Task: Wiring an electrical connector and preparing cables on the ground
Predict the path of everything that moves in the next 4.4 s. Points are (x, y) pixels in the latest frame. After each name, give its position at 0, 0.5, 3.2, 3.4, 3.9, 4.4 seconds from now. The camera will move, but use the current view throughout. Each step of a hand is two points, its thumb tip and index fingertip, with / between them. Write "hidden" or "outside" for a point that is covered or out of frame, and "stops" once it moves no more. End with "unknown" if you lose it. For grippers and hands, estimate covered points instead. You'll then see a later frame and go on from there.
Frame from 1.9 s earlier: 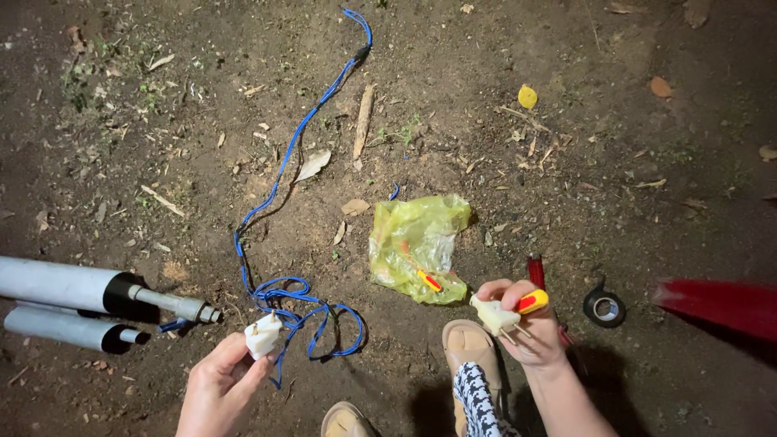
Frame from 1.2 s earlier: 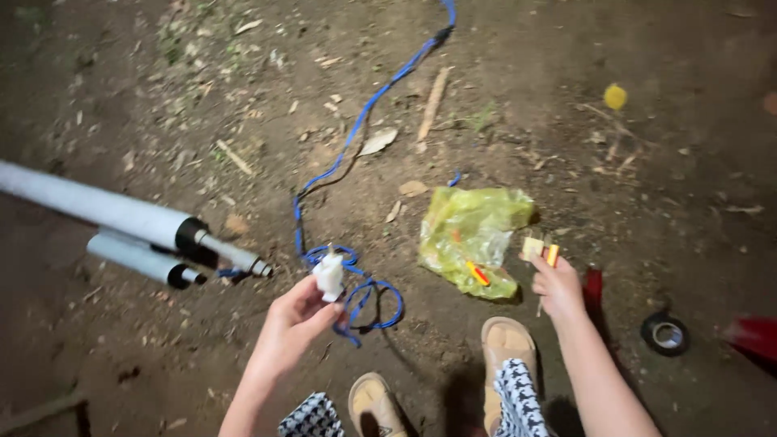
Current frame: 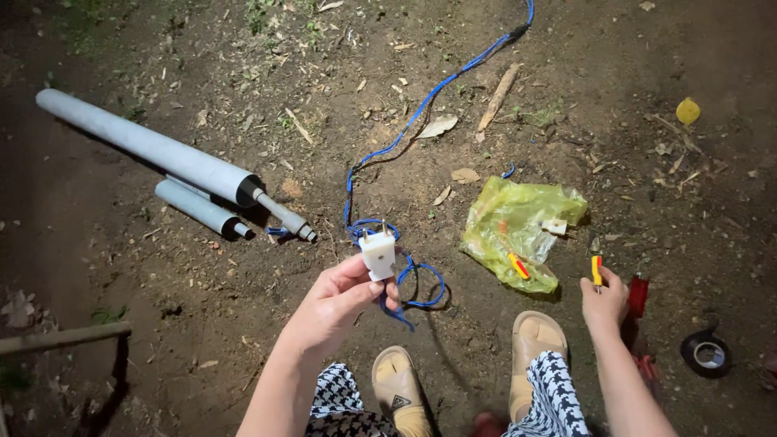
white two-pin plug: (379, 254) (369, 240) (282, 228) (303, 214) (326, 228) (339, 237)
blue electrical cable: (358, 166) (347, 185) (752, 70) (710, 113) (694, 210) (635, 179)
left hand: (382, 286)/(397, 258) (386, 280)/(399, 243) (302, 227)/(305, 224) (320, 214)/(326, 211) (341, 232)/(350, 231) (351, 236)/(357, 236)
right hand: (582, 278)/(602, 268) (469, 295)/(485, 241) outside outside (703, 217)/(712, 193) (582, 364)/(589, 356)

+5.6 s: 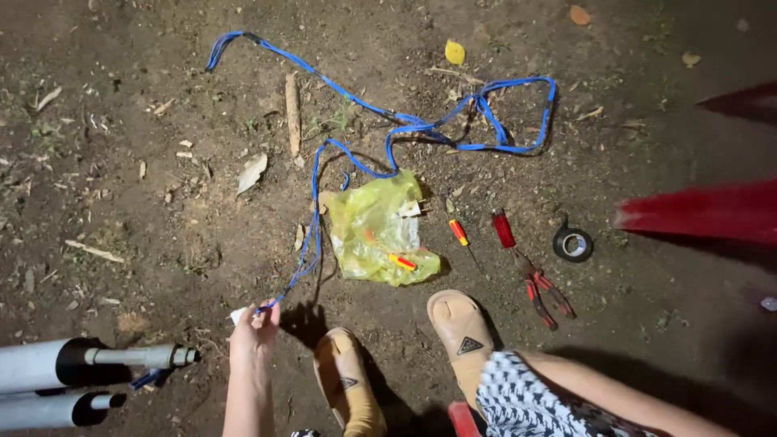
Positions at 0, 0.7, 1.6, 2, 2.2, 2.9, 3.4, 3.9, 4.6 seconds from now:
white two-pin plug: (240, 317) (251, 315) (235, 302) (235, 284) stops
cream two-pin plug: (410, 210) (410, 210) (410, 210) (410, 210) (412, 212) (412, 217) (414, 236) (418, 230) (399, 202)
yellow and red screwdriver: (460, 234) (459, 233) (447, 241) (448, 254) stops
left hand: (255, 306)/(254, 309) (267, 306)/(267, 309) (241, 291)/(227, 307) (244, 269)/(230, 284) (258, 277)/(234, 284) (283, 291)/(263, 290) (318, 285)/(307, 276) (379, 249)/(380, 236) (373, 242)/(370, 229)
right hand: (487, 375)/(484, 374) (458, 250)/(462, 239) (451, 241)/(455, 234) (436, 229)/(432, 215) (425, 226)/(417, 212) (418, 226)/(421, 208) (418, 222)/(423, 225) (423, 246)/(420, 223) (405, 215)/(403, 193)

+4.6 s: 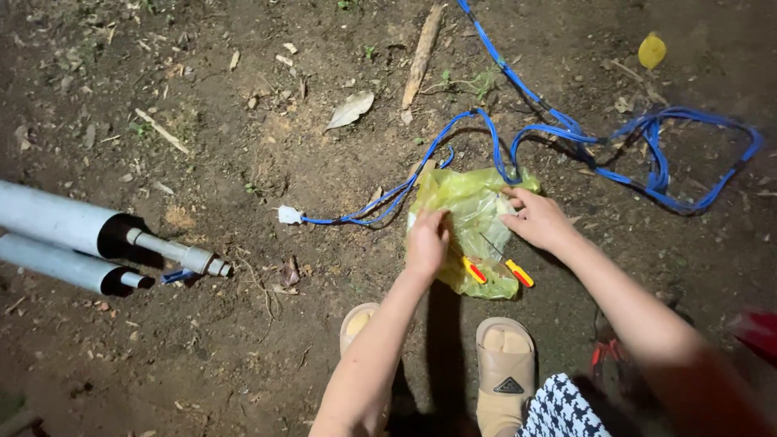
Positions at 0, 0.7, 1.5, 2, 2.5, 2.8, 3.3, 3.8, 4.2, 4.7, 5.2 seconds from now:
cream two-pin plug: (507, 208) (503, 215) (501, 218) (503, 215) (501, 221) (501, 227) (504, 206) (510, 203) (491, 234) (447, 242) (445, 242)
left hand: (447, 230)/(449, 215) (473, 219)/(472, 222) (476, 219)/(474, 223) (473, 226)/(472, 229) (469, 229)/(470, 219) (464, 228)/(467, 220) (465, 230)/(471, 216) (464, 230)/(469, 211) (462, 243)/(468, 235) (467, 248)/(455, 244) (466, 251)/(457, 236)
right hand: (501, 221)/(506, 193) (501, 231)/(502, 203) (503, 234)/(504, 207) (504, 231)/(506, 204) (501, 237)/(504, 208) (497, 244)/(499, 218) (498, 224)/(512, 210) (501, 219)/(513, 207) (487, 252)/(489, 222) (485, 228)/(487, 218) (475, 224)/(480, 220)

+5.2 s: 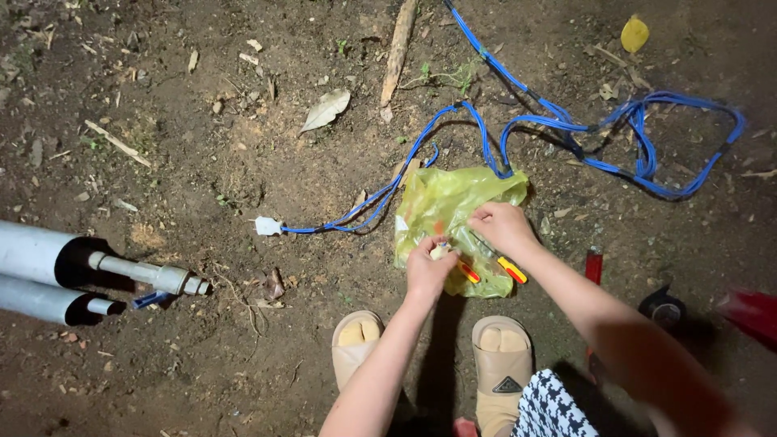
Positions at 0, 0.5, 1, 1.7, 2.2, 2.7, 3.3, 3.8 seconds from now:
cream two-pin plug: (438, 251) (437, 245) (442, 236) (436, 241) (437, 238) stops
left hand: (460, 256)/(449, 241) (458, 248)/(447, 235) (462, 237)/(454, 232) (448, 243)/(446, 238) (446, 239)/(444, 235) (451, 237)/(446, 235) (450, 236)/(445, 231) (456, 236)/(454, 234)
right hand: (467, 226)/(471, 221) (465, 220)/(471, 217) (470, 230)/(458, 230) (467, 237)/(471, 235) (463, 229)/(473, 229) (466, 229)/(466, 227) (467, 220)/(472, 226) (471, 224)/(478, 228)

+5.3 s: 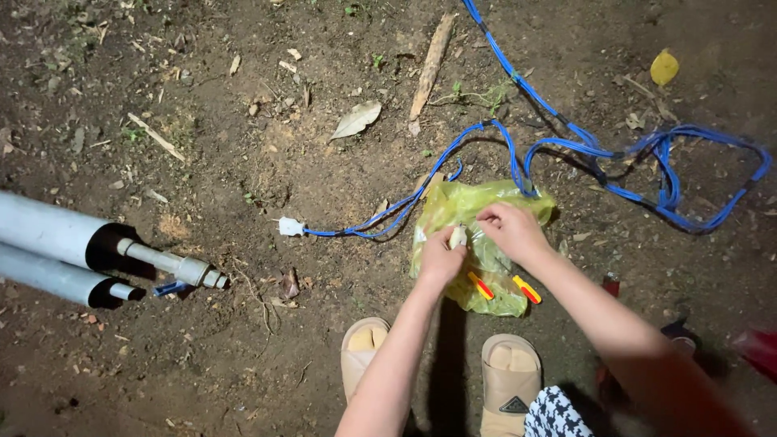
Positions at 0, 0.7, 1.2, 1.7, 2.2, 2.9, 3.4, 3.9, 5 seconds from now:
blue electrical cable: (586, 149) (586, 149) (586, 149) (586, 149) (586, 149) (586, 149) (586, 149) (586, 149) (542, 143)
cream two-pin plug: (458, 238) (466, 240) (457, 242) (460, 245) (461, 244) (461, 244) (458, 239) (370, 184) (366, 184)
left hand: (464, 249)/(462, 232) (470, 249)/(458, 235) (463, 245)/(451, 238) (463, 249)/(452, 238) (465, 248)/(457, 238) (465, 248)/(457, 234) (464, 241)/(453, 228) (381, 189)/(377, 179) (303, 216)/(298, 233)
right hand: (480, 231)/(479, 223) (484, 227)/(478, 222) (486, 230)/(484, 224) (483, 241)/(477, 236) (478, 266)/(474, 246) (484, 262)/(479, 240) (489, 258)/(485, 238) (498, 259)/(491, 246) (509, 262)/(502, 250)

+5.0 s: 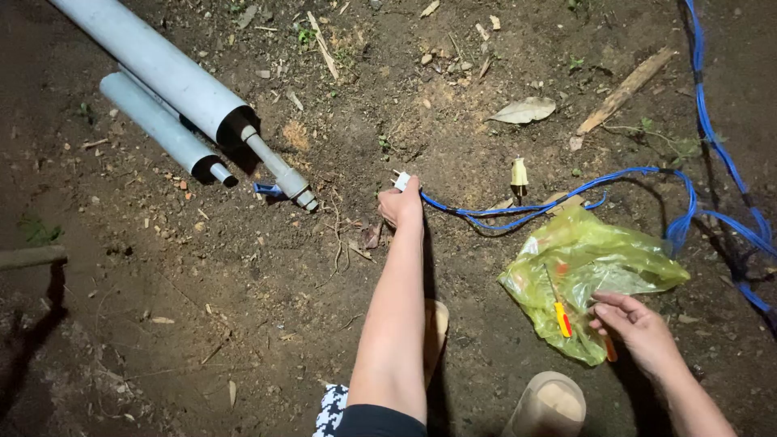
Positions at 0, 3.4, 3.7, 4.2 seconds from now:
white two-pin plug: (403, 182) (549, 299) (551, 301) (548, 306)
blue electrical cable: (698, 214) outside outside outside
left hand: (414, 179)/(398, 193) (545, 305)/(557, 255) (546, 305)/(561, 271) (544, 310)/(560, 274)

